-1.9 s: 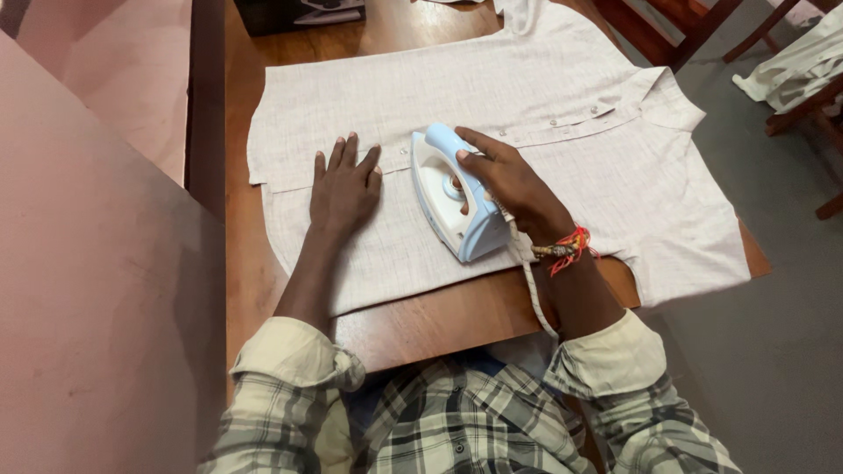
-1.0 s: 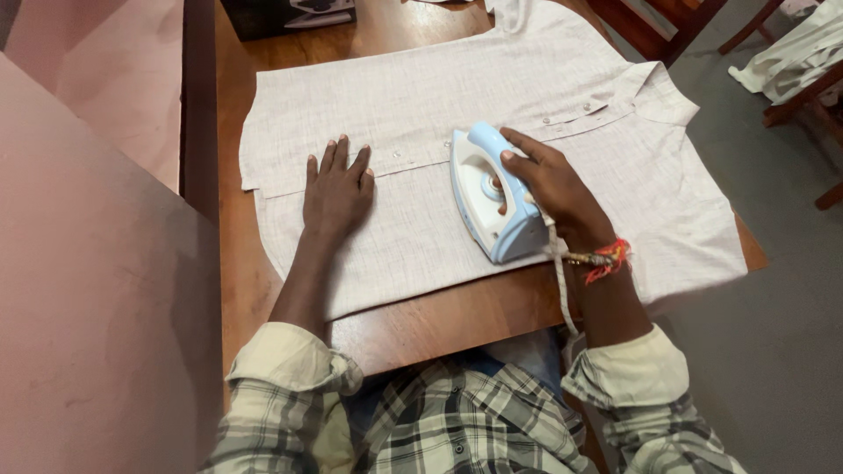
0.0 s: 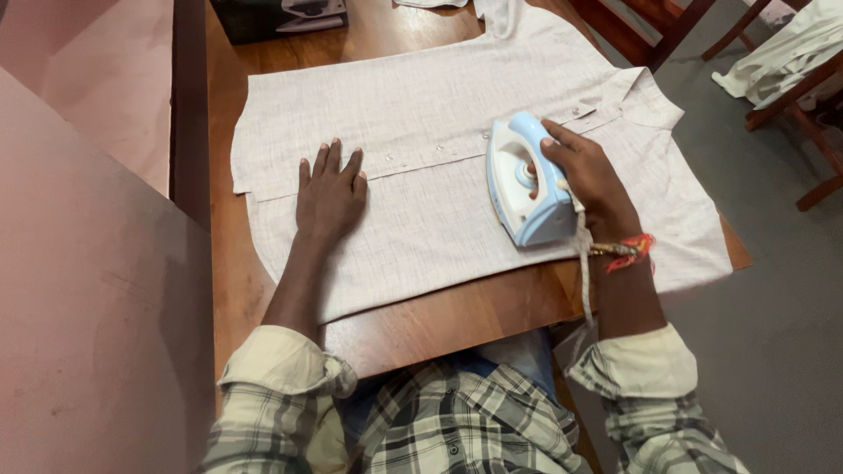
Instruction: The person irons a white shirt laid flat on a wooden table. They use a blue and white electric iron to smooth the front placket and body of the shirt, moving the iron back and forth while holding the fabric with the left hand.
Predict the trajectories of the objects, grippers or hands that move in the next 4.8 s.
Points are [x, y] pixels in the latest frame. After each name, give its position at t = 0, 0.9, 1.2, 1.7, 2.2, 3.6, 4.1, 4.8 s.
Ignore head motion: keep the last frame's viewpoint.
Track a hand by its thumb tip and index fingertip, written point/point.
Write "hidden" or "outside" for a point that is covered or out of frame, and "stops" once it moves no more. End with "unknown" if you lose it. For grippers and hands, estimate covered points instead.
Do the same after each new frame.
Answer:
blue and white electric iron: [529, 180] [579, 172] [591, 173] [644, 175] [433, 211] [520, 207] [596, 197] [656, 188]
left hand: [361, 176]/[356, 149] [362, 175]/[357, 149] [361, 174]/[357, 148] [357, 172]/[353, 147] [282, 139]/[277, 125] [310, 173]/[299, 150] stops
right hand: [545, 141]/[535, 124] [603, 135]/[597, 121] [619, 136]/[614, 122] [681, 134]/[680, 125] [444, 179]/[437, 150] [539, 173]/[533, 155] [624, 165]/[622, 150] [697, 151]/[694, 141]

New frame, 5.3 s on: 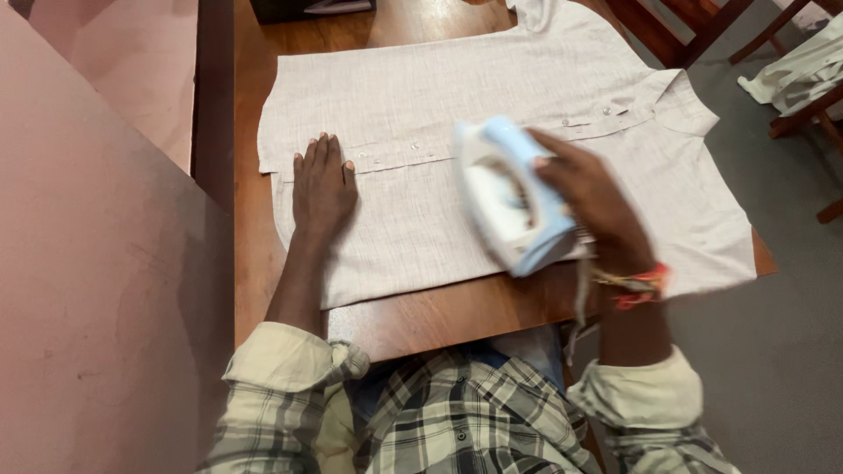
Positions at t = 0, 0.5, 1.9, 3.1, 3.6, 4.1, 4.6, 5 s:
blue and white electric iron: [514, 196] [438, 221] [646, 187] [623, 196] [427, 228] [447, 219] [543, 214] [600, 218]
left hand: [347, 164]/[330, 137] [344, 164]/[332, 136] [345, 169]/[330, 142] [369, 190]/[343, 164] [356, 201]/[331, 174] stops
right hand: [537, 162]/[529, 135] [444, 193]/[433, 166] [681, 155]/[678, 142] [664, 167]/[657, 152] [440, 202]/[433, 173] [454, 196]/[452, 165] [565, 192]/[562, 164] [633, 198]/[634, 173]

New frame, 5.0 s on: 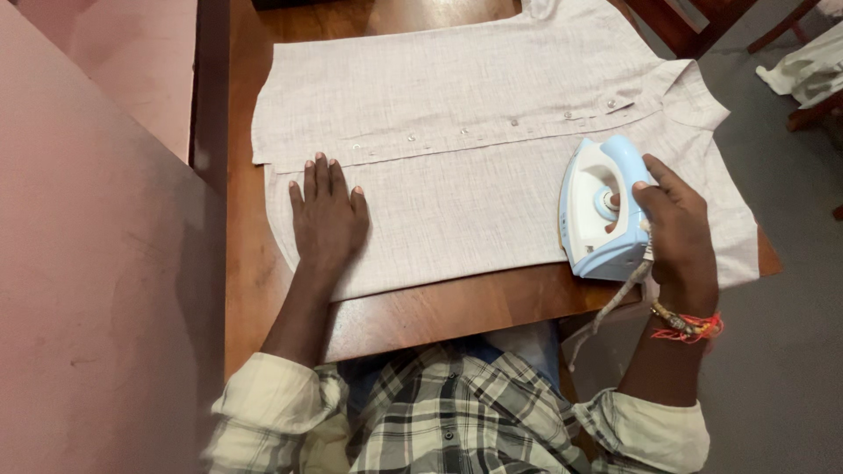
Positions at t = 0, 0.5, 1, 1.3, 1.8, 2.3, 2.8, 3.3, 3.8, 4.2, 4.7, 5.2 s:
blue and white electric iron: [606, 208] [616, 196] [439, 213] [396, 219] [414, 250] [495, 249] [582, 220] [620, 168] [611, 181] [606, 157] [506, 175] [481, 156]
left hand: [357, 190]/[329, 161] [357, 190]/[328, 162] [334, 195]/[323, 163] [329, 198]/[311, 171] [324, 219]/[316, 195] [361, 238]/[333, 207] [358, 237]/[331, 208] [361, 240]/[332, 209] [359, 240]/[329, 209] [357, 239]/[328, 208] [339, 114]/[309, 94] [366, 141]/[343, 118]
right hand: [641, 187]/[644, 161] [645, 171]/[657, 142] [468, 225]/[432, 174] [411, 205]/[378, 176] [393, 229]/[427, 218] [489, 226]/[512, 216] [593, 189]/[611, 182] [650, 129]/[671, 147] [629, 150]/[655, 154] [627, 122]/[656, 135] [504, 134]/[537, 138] [470, 116]/[517, 126]

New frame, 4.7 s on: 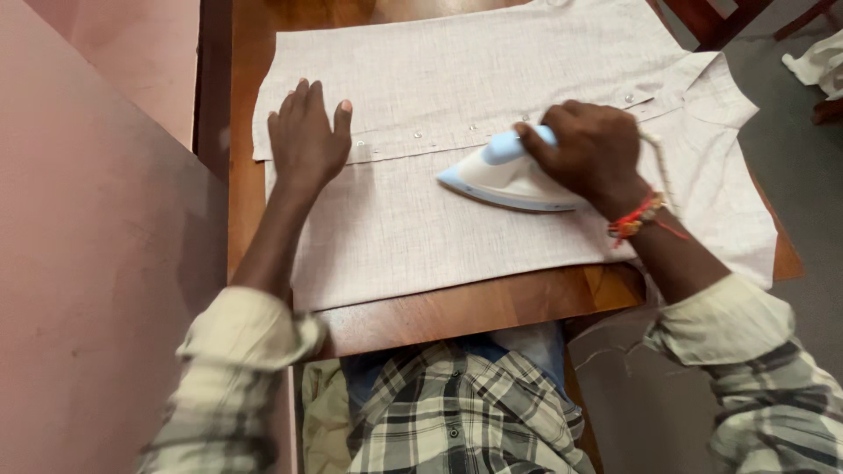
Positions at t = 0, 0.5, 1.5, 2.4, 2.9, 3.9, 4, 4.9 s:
blue and white electric iron: [516, 172] [491, 153] [562, 144] [623, 128] [602, 136] [664, 150] [661, 159] [697, 139]
left hand: [345, 106]/[314, 85] [372, 135]/[349, 110] [365, 140]/[341, 110] stops
right hand: [516, 130]/[550, 135] [480, 111]/[529, 122] [550, 111]/[604, 116] [651, 95]/[684, 128] [594, 98]/[646, 107] [668, 113]/[727, 132] [663, 129]/[719, 142] [712, 99]/[763, 130]

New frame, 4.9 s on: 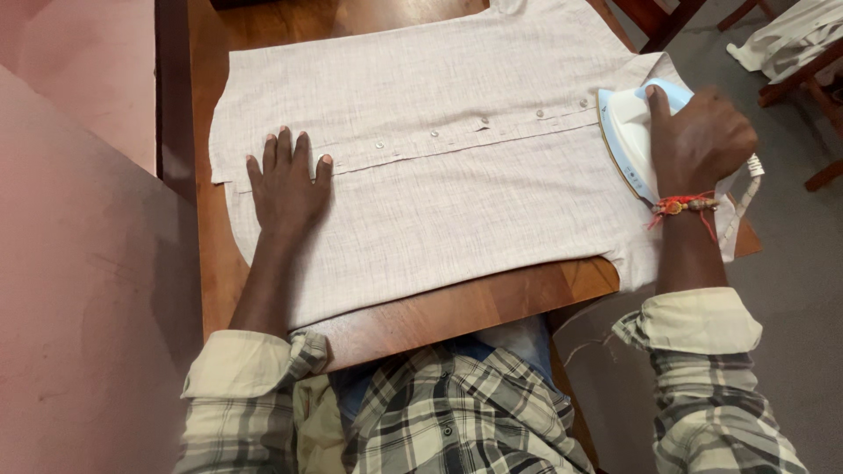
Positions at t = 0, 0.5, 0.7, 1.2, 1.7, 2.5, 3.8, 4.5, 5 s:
blue and white electric iron: [645, 138] [633, 135] [608, 139] [412, 194] [374, 189] [465, 185] [594, 163] [634, 154] [599, 167]
left hand: [326, 160]/[300, 135] [324, 163]/[303, 136] [315, 163]/[305, 148] [301, 165]/[288, 144] [307, 198]/[295, 171] [309, 201]/[290, 170] [311, 201]/[291, 170] [312, 203]/[290, 171] [299, 201]/[284, 170]
right hand: [654, 100]/[702, 127] [641, 96]/[695, 113] [620, 104]/[664, 119] [399, 175]/[448, 159] [349, 169]/[399, 162] [451, 162]/[498, 160] [595, 137]/[639, 141] [642, 125]/[687, 135] [598, 144]/[643, 143]

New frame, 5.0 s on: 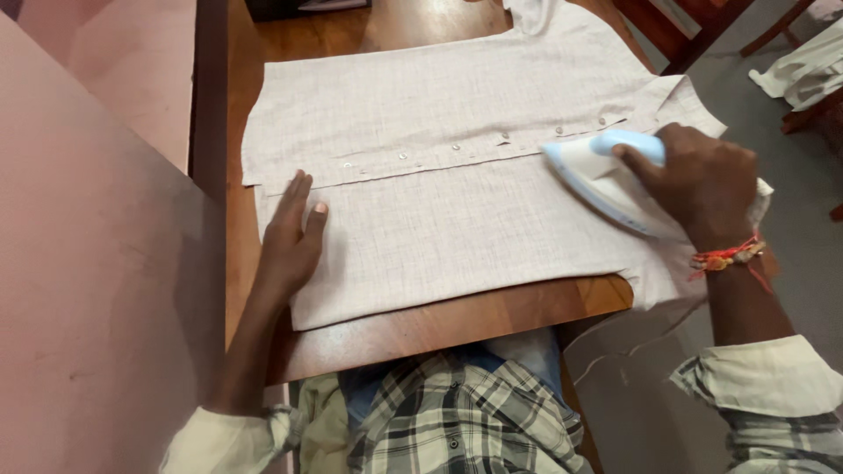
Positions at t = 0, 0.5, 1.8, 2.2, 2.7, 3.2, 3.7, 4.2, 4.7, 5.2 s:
blue and white electric iron: [618, 182] [408, 270] [527, 200] [567, 243] [592, 192] [597, 170] [643, 164] [468, 199] [370, 202] [374, 273]
left hand: [320, 206]/[308, 176] [293, 226]/[302, 204] [351, 259]/[332, 225] [352, 259]/[331, 226] [351, 257]/[330, 225] [349, 258]/[330, 225] [351, 256]/[332, 225] [327, 203]/[322, 179] [282, 178]/[299, 167] [294, 180]/[299, 171]
right hand: [618, 158]/[664, 158] [389, 276]/[425, 239] [521, 182]/[563, 172] [567, 240]/[593, 207] [584, 179]/[632, 168] [592, 152]/[635, 141] [636, 146]/[691, 142] [450, 190]/[492, 161] [338, 192]/[385, 173] [352, 274]/[385, 234]

